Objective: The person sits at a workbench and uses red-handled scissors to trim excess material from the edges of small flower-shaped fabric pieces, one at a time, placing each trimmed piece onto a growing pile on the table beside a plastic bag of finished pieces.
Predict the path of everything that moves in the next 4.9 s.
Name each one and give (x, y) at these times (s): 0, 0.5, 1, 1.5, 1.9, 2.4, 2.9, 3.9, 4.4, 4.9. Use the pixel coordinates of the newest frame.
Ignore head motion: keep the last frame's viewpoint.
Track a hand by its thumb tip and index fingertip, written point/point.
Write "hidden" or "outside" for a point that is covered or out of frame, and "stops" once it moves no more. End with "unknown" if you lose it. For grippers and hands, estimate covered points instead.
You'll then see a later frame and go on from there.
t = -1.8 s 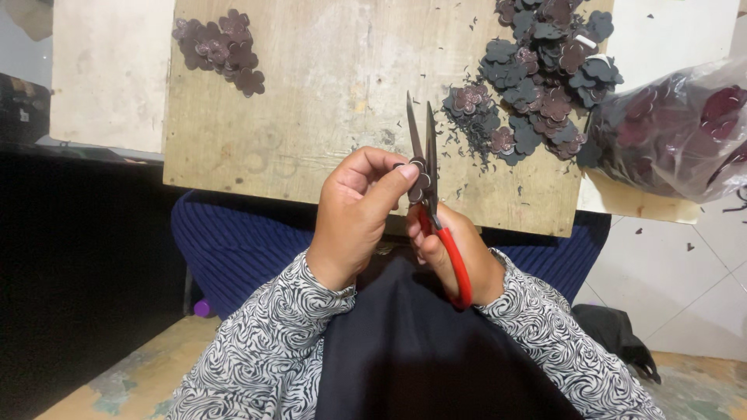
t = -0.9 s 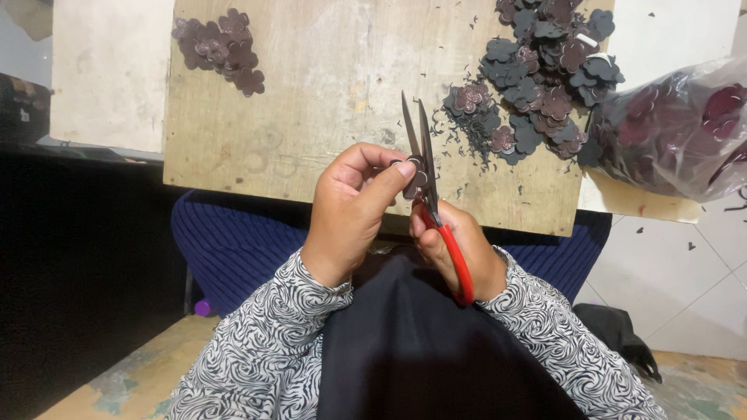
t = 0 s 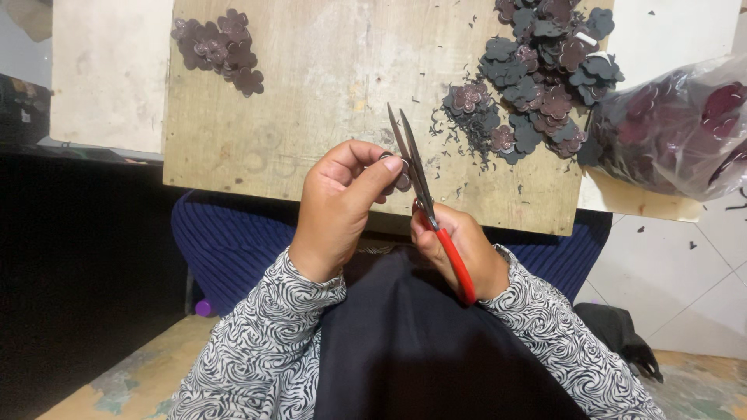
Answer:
red-handled scissors: (428, 211) (425, 214) (440, 195) (424, 213) (429, 208) (427, 210) (421, 216) (427, 217) (426, 219) (423, 222)
brown flower-shaped fabric piece: (396, 173) (387, 172) (385, 161) (385, 164) (388, 162) (387, 162) (389, 163) (396, 174) (390, 179) (384, 182)
left hand: (393, 163)/(392, 164) (384, 162)/(386, 159) (385, 167)/(383, 146) (382, 164)/(384, 158) (394, 169)/(392, 158) (392, 161)/(403, 151) (391, 169)/(391, 154) (400, 185)/(381, 150) (395, 188)/(370, 158) (390, 191)/(364, 163)
right hand: (423, 238)/(419, 242) (417, 241)/(421, 246) (438, 219)/(425, 230) (425, 248)/(406, 235) (424, 242)/(404, 223) (418, 248)/(403, 232) (415, 260)/(398, 235) (428, 258)/(414, 239) (429, 259)/(423, 250) (426, 261)/(426, 254)

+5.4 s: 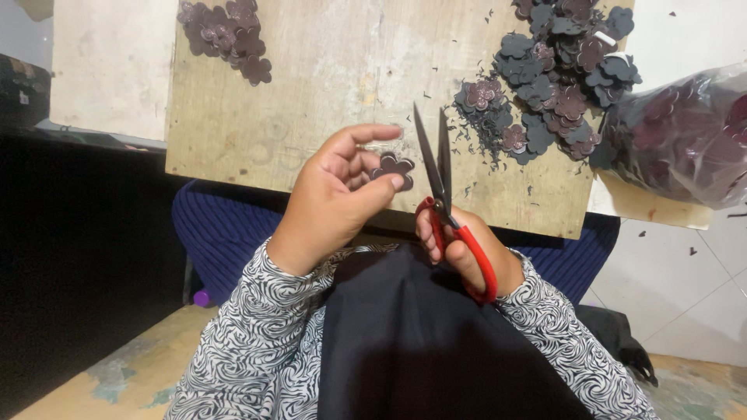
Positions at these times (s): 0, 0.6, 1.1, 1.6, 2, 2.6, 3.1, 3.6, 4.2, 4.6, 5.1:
red-handled scissors: (445, 210) (441, 207) (440, 211) (440, 210) (442, 208) (448, 196) (464, 181) (516, 154) (535, 143) (530, 144) (522, 141)
brown flower-shaped fabric piece: (392, 171) (406, 169) (422, 184) (425, 184) (425, 181) (417, 173) (415, 160) (416, 151) (421, 149) (420, 150) (370, 133)
left hand: (395, 186)/(394, 142) (398, 169)/(393, 156) (413, 180)/(405, 175) (417, 181)/(409, 176) (418, 179)/(409, 173) (409, 174)/(401, 166) (413, 177)/(405, 134) (376, 150)/(403, 140) (385, 153)/(411, 137) (409, 161)/(413, 137) (366, 131)/(364, 123)
right hand: (459, 252)/(425, 239) (449, 245)/(414, 231) (443, 253)/(408, 223) (437, 249)/(415, 226) (432, 237)/(422, 231) (448, 224)/(432, 231) (455, 205)/(437, 212) (526, 173)/(481, 182) (539, 159)/(499, 170) (515, 163)/(491, 168) (501, 156)/(483, 164)

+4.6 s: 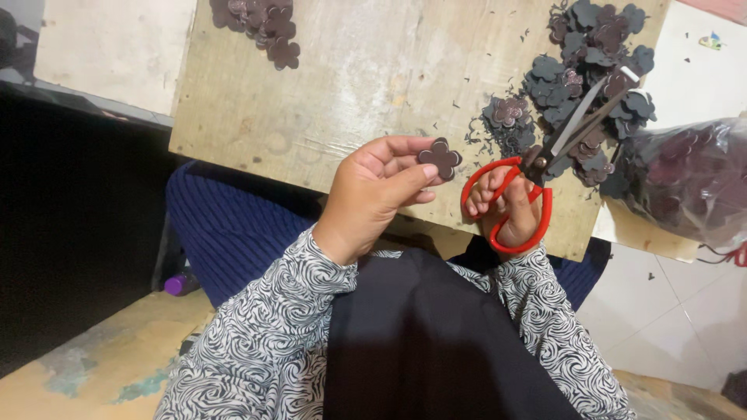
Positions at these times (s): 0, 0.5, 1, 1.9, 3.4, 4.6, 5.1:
red-handled scissors: (537, 166) (528, 162) (471, 221) (465, 222) (456, 224) (509, 170) (541, 142)
brown flower-shaped fabric piece: (439, 160) (384, 135) (437, 183) (453, 189) (430, 184) (430, 209) (447, 203)
left hand: (428, 170)/(432, 146) (380, 132)/(379, 124) (438, 184)/(432, 168) (456, 188)/(445, 176) (438, 185)/(427, 171) (437, 227)/(431, 173) (433, 212)/(427, 167)
right hand: (521, 183)/(495, 184) (506, 173)/(487, 178) (458, 278)/(429, 225) (461, 266)/(427, 223) (452, 259)/(438, 248) (440, 203)/(462, 190) (465, 172)/(484, 175)

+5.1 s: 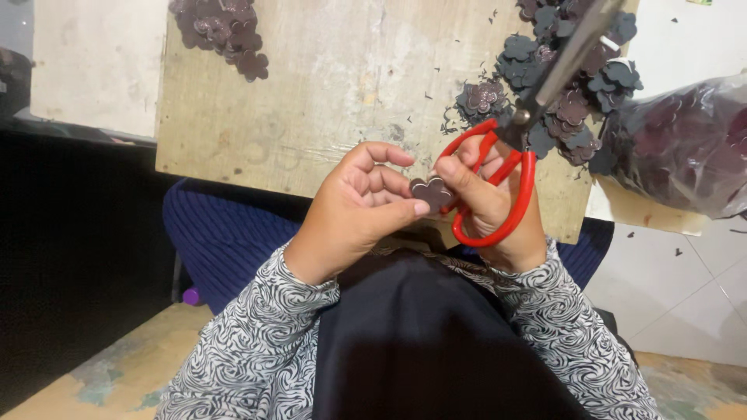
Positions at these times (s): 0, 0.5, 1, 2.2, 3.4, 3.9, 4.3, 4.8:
red-handled scissors: (518, 123) (530, 140) (526, 148) (522, 148) (432, 203) stops
brown flower-shaped fabric piece: (431, 195) (428, 177) (422, 176) (403, 149) (420, 180) stops
left hand: (416, 205)/(407, 160) (399, 193)/(402, 144) (413, 183)/(412, 177) (386, 157)/(396, 142) (411, 175)/(410, 171) (413, 175)/(407, 175) (412, 172)/(407, 170) (409, 174)/(404, 170)
right hand: (445, 161)/(466, 162) (447, 174)/(474, 169) (447, 180)/(469, 174) (521, 167)/(479, 165) (420, 253)/(400, 210) (420, 244)/(408, 220) (426, 237)/(415, 226) (431, 235)/(418, 234)

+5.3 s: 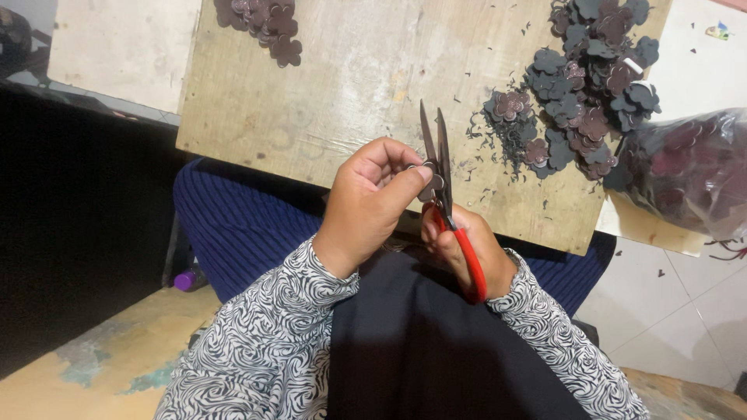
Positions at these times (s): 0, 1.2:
red-handled scissors: (445, 211) (571, 154)
brown flower-shaped fabric piece: (428, 182) (410, 152)
left hand: (425, 173)/(421, 166) (409, 139)/(413, 137)
right hand: (444, 238)/(432, 238) (571, 165)/(529, 171)

